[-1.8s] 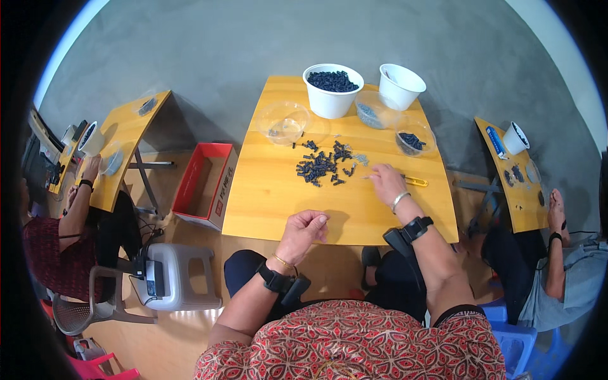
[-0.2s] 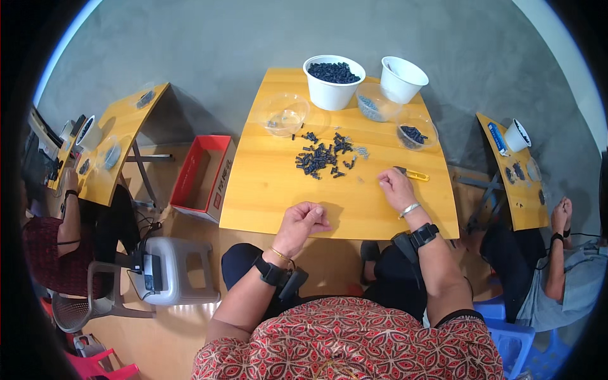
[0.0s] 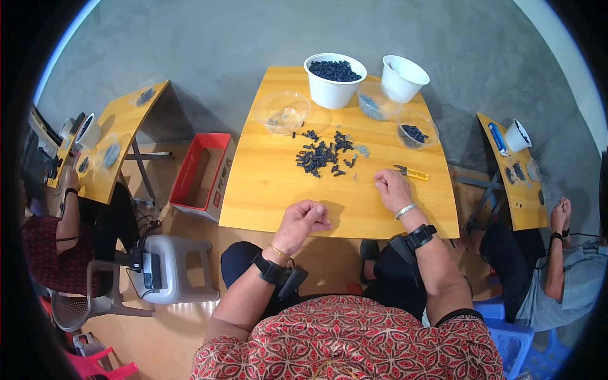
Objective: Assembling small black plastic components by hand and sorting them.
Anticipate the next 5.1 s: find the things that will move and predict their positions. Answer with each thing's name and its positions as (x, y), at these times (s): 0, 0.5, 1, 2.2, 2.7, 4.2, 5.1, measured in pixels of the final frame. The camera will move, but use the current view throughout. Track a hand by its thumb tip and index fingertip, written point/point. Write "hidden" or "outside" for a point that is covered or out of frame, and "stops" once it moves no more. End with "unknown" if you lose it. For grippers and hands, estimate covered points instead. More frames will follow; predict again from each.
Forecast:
tiny grey insert: hidden hidden hidden hidden (368, 156) (368, 216) hidden
left hand: (318, 209)/(323, 214) (320, 211)/(324, 216) (306, 196)/(315, 199) (310, 203)/(319, 207) (313, 206)/(319, 209) (335, 235)/(341, 227) (324, 234)/(335, 230)
right hand: (377, 185)/(378, 181) (358, 180)/(357, 177) (387, 174)/(386, 170) (369, 163)/(372, 162) (373, 159)/(372, 158) (373, 213)/(372, 214) (366, 233)/(365, 232)

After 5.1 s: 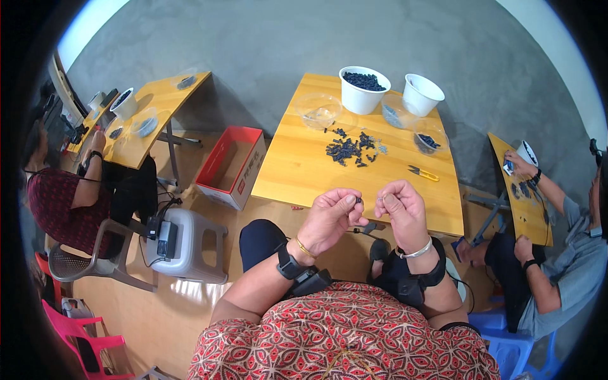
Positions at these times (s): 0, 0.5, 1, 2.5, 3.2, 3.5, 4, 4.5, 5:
small black plastic component: (358, 200) (359, 199) (361, 200) (332, 190) (334, 192) (340, 192) (349, 197) stops
small black plastic cap: hidden hidden hidden hidden hidden (371, 167) (358, 197) stops
left hand: (348, 198)/(358, 196) (348, 197)/(359, 197) (353, 201)/(359, 199) (327, 192)/(329, 191) (327, 192)/(333, 192) (332, 192)/(338, 192) (341, 196)/(347, 194) stops
right hand: (383, 197)/(382, 197) (368, 199)/(369, 199) (368, 200)/(368, 203) (366, 169)/(367, 166) (364, 165)/(366, 164) (372, 171)/(373, 169) (360, 198)/(361, 196) stops

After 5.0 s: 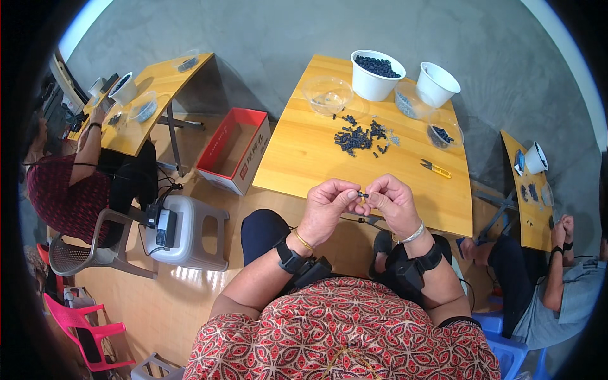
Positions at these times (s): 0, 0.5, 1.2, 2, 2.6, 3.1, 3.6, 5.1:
left hand: (351, 195)/(357, 191) (354, 200)/(358, 196) (349, 193)/(352, 189) (356, 196)/(361, 193) (356, 194)/(363, 187) (366, 195)/(368, 191) (362, 196)/(363, 195) (357, 172)/(357, 180)
right hand: (369, 196)/(370, 194) (367, 199)/(369, 200) (377, 191)/(372, 195) (374, 201)/(375, 198) (369, 198)/(374, 198) (373, 198)/(373, 197) (370, 164)/(366, 161) (372, 177)/(372, 167)

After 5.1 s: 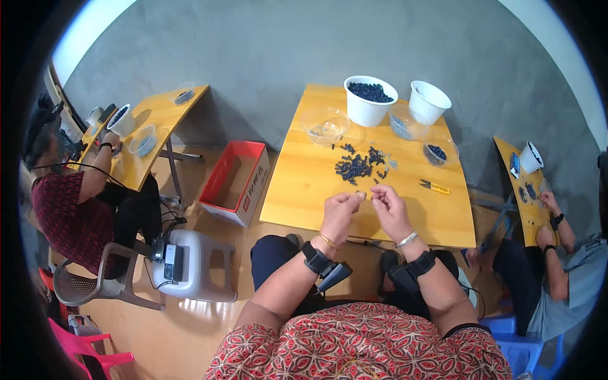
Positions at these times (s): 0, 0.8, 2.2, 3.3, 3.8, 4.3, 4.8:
left hand: (360, 200)/(360, 209) (374, 198)/(379, 200) (382, 220)/(384, 221) (368, 208)/(370, 206) (361, 201)/(366, 197) (359, 197)/(362, 192) (364, 212)/(369, 218)
right hand: (374, 204)/(374, 195) (389, 198)/(388, 195) (371, 179)/(369, 174) (360, 173)/(360, 170) (375, 175)/(376, 172) (372, 181)/(372, 178) (375, 208)/(371, 197)

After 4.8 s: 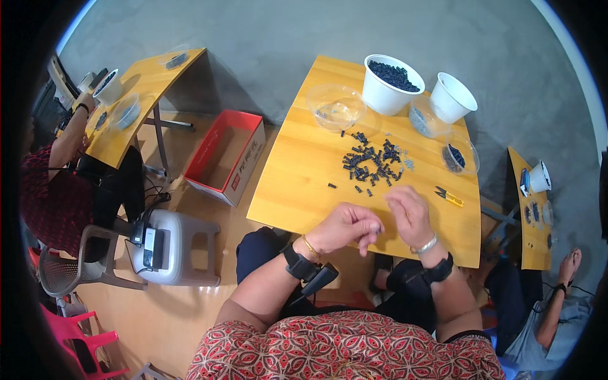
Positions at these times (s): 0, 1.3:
right hand: (385, 216)/(383, 203) (404, 178)/(399, 174)

